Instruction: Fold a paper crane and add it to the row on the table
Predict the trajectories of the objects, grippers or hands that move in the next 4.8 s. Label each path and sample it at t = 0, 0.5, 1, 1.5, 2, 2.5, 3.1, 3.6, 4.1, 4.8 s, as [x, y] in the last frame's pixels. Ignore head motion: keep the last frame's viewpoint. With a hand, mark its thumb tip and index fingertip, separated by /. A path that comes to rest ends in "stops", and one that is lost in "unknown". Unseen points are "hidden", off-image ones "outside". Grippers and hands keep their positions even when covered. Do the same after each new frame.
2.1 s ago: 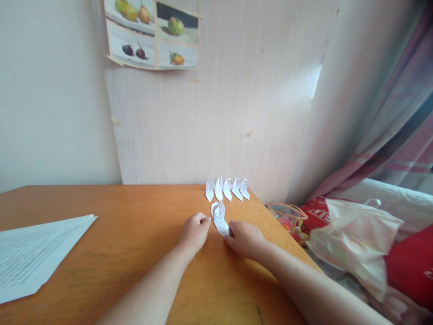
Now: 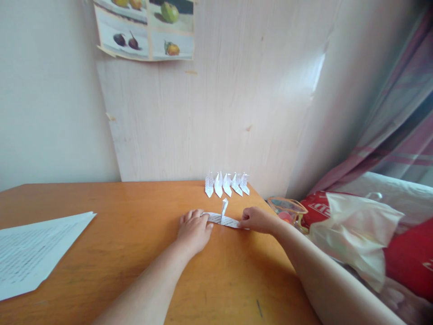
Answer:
white paper crane: [223, 218] [219, 220] [217, 224] [218, 224] [244, 199] [250, 193] [251, 194] [252, 194] [251, 192] [253, 195]
left hand: [211, 224]/[210, 219] [211, 223]/[210, 217] [220, 231]/[214, 217] [224, 230]/[214, 210] [221, 227]/[207, 210] [221, 228]/[207, 211] unknown
right hand: [240, 227]/[244, 227] [232, 238]/[236, 236] [227, 234]/[230, 233] [225, 221]/[223, 221] [249, 196]/[248, 196] [251, 189]/[251, 188] unknown

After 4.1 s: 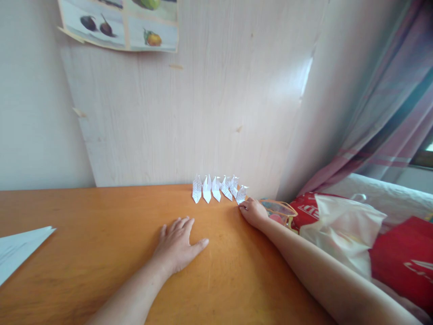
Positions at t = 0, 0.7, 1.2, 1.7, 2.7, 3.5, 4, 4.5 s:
left hand: [206, 239]/[193, 220] [206, 239]/[193, 220] [204, 237]/[193, 219] [198, 234]/[191, 223] unknown
right hand: [242, 208]/[239, 210] [237, 216]/[235, 219] [218, 244]/[219, 245] [218, 240]/[221, 242] [221, 250]/[228, 256] outside outside outside

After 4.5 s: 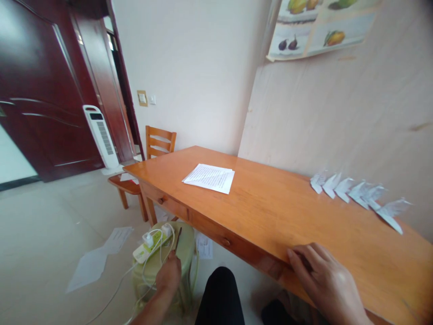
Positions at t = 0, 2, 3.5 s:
black smartphone: [177, 244] outside outside
left hand: [176, 261]/[178, 256] outside/[242, 287] [256, 313]/outside
right hand: [291, 257]/[292, 257] [301, 279]/[278, 280] outside

